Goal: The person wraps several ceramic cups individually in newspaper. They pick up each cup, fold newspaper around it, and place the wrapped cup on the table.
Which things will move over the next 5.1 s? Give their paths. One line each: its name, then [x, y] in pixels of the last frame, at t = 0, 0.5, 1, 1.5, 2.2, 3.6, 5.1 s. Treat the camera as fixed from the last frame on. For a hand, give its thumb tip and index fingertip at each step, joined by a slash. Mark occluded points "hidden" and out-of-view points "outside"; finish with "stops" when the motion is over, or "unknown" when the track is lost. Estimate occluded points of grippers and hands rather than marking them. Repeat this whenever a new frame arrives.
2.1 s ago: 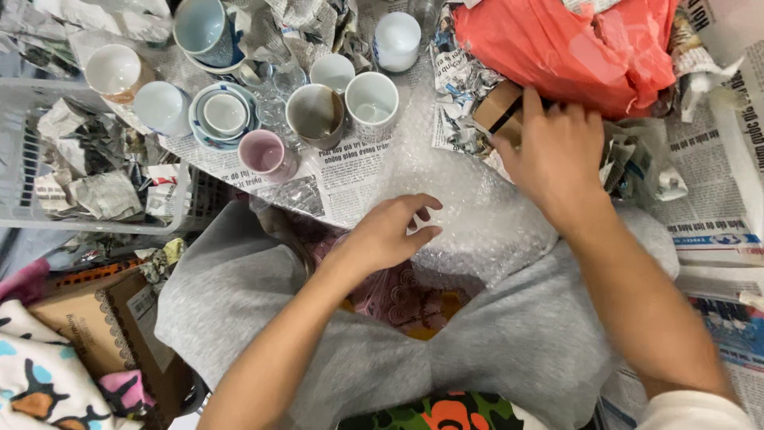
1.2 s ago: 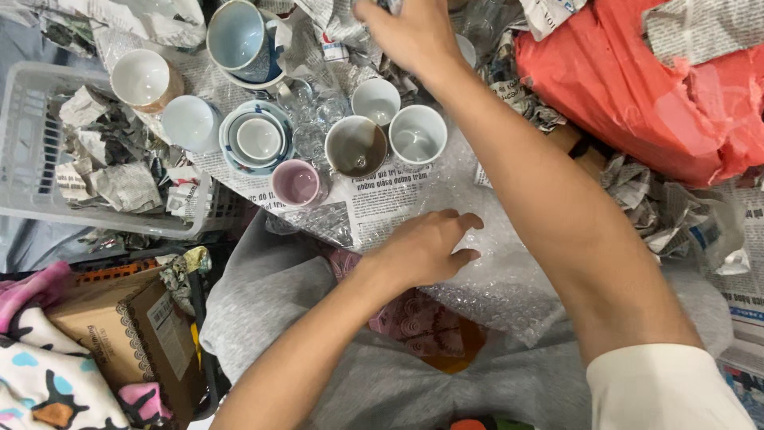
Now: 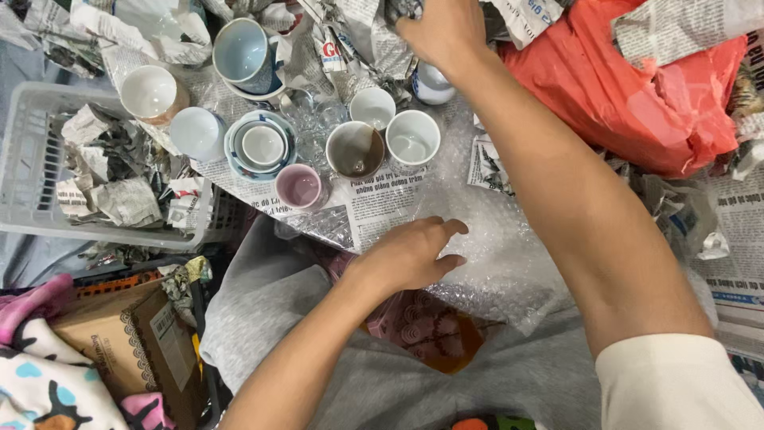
cream ceramic cup with blue pattern: hidden hidden hidden hidden [459, 253] [547, 194] [497, 245]
newspaper sheet with green and yellow panels and red letters: [384, 36] [378, 25] [412, 28] [495, 152] [460, 261] [470, 271] [423, 175]
newspaper sheet with blue headline and photo: hidden hidden hidden hidden hidden [537, 206] [493, 257]
left hand: [461, 263]/[465, 228] [457, 265]/[461, 229] [461, 252]/[464, 227] [433, 241]/[436, 201] [461, 249]/[449, 195] [408, 232]/[422, 227] [420, 240]/[408, 173]
right hand: [404, 23]/[420, 1] [410, 27]/outside [462, 1]/outside [572, 152]/[572, 135] [503, 222]/[487, 210] [523, 241]/[569, 155] [506, 298]/[487, 206]

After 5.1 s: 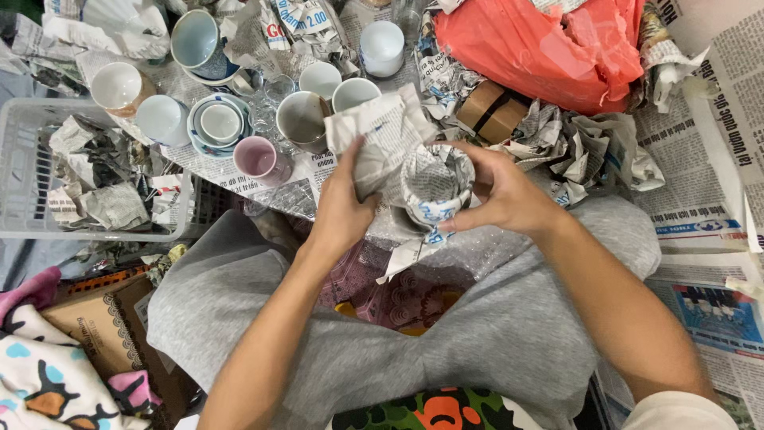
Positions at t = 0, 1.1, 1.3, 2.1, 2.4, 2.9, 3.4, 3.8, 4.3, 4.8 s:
cream ceramic cup with blue pattern: [437, 185] [411, 239] [417, 238] [480, 257] [503, 231] [481, 194] [421, 160] [393, 198] [399, 197] [419, 193]
newspaper sheet with green and yellow panels and red letters: [376, 137] [393, 184] [394, 178] [709, 79] [602, 116] [627, 125] stops
newspaper sheet with blue headline and photo: [434, 197] [411, 249] [415, 248] [479, 266] [498, 246] [476, 210] [418, 173] [392, 204] [399, 203] [412, 200]
left hand: [379, 199]/[361, 137] [395, 197]/[401, 166] [392, 202]/[391, 146] [655, 128]/[662, 123] [564, 156]/[570, 145] [578, 77]/[593, 59] [398, 196]/[393, 134] [381, 205]/[388, 182] [376, 195]/[386, 178] [401, 191]/[400, 171]
right hand: [447, 231]/[427, 152] [436, 276]/[401, 206] [439, 274]/[407, 210] [512, 287]/[460, 217] [524, 266]/[487, 191] [500, 235]/[484, 153] [423, 207]/[421, 125] [402, 231]/[383, 163] [409, 229]/[390, 167] [437, 226]/[415, 159]

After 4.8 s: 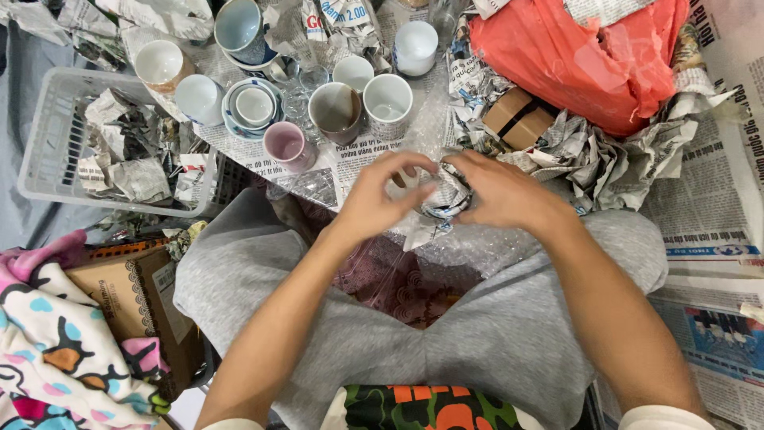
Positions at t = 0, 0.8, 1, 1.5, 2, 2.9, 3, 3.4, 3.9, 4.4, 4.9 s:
cream ceramic cup with blue pattern: [444, 191] [442, 197] [444, 197] [442, 198] [445, 197] [439, 199] [436, 197] [443, 202] [465, 73] [425, 64] [416, 65]
newspaper sheet with blue headline and photo: [437, 197] [421, 190] [423, 190] [428, 174] [423, 170] [419, 176] [418, 173] [420, 171] [464, 200] [465, 190] [460, 202]
left hand: [428, 188]/[429, 168] [387, 151]/[407, 158] [388, 142]/[407, 145] [414, 183]/[421, 174] [422, 188]/[422, 188] [423, 194]/[424, 175] [423, 191]/[425, 174] [413, 171]/[416, 178] [403, 217]/[442, 156] [429, 241]/[436, 201] [430, 207]/[437, 163]
right hand: [459, 225]/[444, 158] [452, 208]/[450, 165] [456, 200]/[449, 161] [433, 230]/[451, 197] [443, 199]/[442, 185] [474, 176]/[484, 169] [454, 214]/[457, 197] [458, 230]/[451, 213] [462, 103]/[467, 82] [429, 95]/[424, 78] [431, 98]/[424, 60]

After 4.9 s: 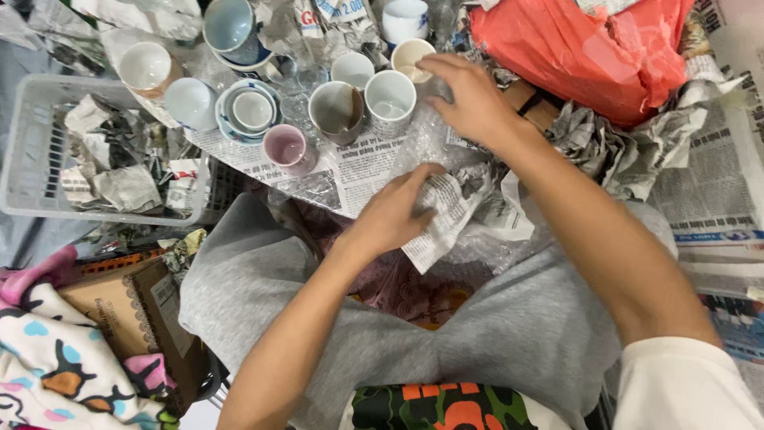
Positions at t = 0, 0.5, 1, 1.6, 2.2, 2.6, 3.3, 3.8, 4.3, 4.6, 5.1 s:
newspaper sheet with blue headline and photo: [466, 209] [459, 212] [446, 221] [441, 213] [452, 258] [444, 180] [466, 169] [460, 164] [441, 140] [453, 140] [456, 170]
white cup with dark blue motif: [405, 20] [393, 24] [389, 20] [404, 27] stops
left hand: [435, 215]/[440, 170] [412, 212]/[431, 167] [425, 215]/[419, 188] [424, 209]/[430, 151] [443, 241]/[452, 214] [437, 208]/[431, 191] [449, 206]/[450, 180] [425, 169]/[436, 157] [420, 158]/[379, 109] [447, 191]/[445, 137] [432, 190]/[428, 168]
right hand: [429, 103]/[421, 66] [394, 41]/[393, 37] [389, 47]/[392, 32] [508, 200]/[507, 112] [490, 203]/[476, 174] [519, 132]/[544, 110] [508, 138]/[498, 128] [529, 117]/[526, 130] [462, 174]/[489, 125] [492, 157]/[524, 139] [470, 182]/[469, 164]

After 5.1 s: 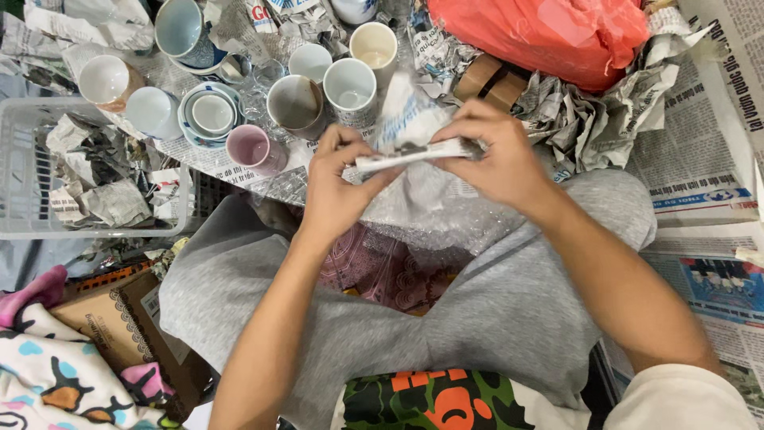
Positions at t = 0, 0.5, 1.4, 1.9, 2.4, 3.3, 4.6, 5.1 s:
newspaper sheet with green and yellow panels and red letters: [636, 96] [636, 96] [636, 96] [636, 96] [636, 96] [636, 96] [376, 189] [388, 154]
newspaper sheet with blue headline and photo: [414, 149] [415, 174] [405, 182] [414, 178] [437, 135] [447, 87] [430, 98] [430, 98]
left hand: [392, 173]/[385, 150] [398, 182]/[394, 145] [380, 146]/[413, 169] [408, 183]/[412, 173] [428, 150]/[427, 140] [446, 98]/[449, 74] [382, 202]/[366, 164] [347, 184]/[346, 175]
right hand: [431, 160]/[427, 142] [428, 168]/[428, 131] [412, 220]/[398, 182] [470, 110]/[464, 75] [480, 113]/[463, 70] [493, 139]/[509, 88] [414, 248]/[403, 177] [438, 163]/[442, 117]

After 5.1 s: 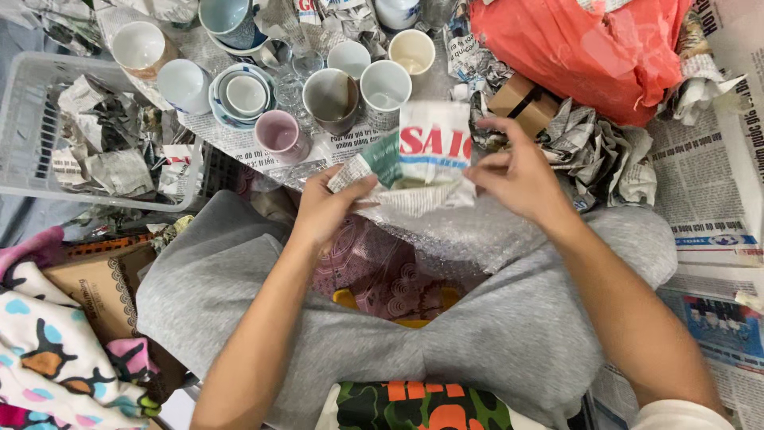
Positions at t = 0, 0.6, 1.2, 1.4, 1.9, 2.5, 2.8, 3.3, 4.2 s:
newspaper sheet with green and yellow panels and red letters: [418, 158] [408, 166] [396, 176] [396, 202] [405, 187] [422, 207] [426, 173] [424, 175] [426, 189]
left hand: [373, 182]/[373, 173] [386, 184]/[383, 167] [352, 159]/[357, 156] [346, 159]/[357, 156] [388, 194]/[388, 181] [399, 200]/[396, 184] [394, 195]/[393, 184] [387, 189]/[389, 182] [386, 178]/[372, 147]
right hand: [467, 174]/[477, 129] [449, 184]/[466, 109] [440, 235]/[440, 223] [455, 265]/[438, 247] [462, 252]/[446, 227] [328, 112]/[328, 91] [289, 113]/[297, 106] [306, 112]/[309, 103] [463, 196]/[455, 194]

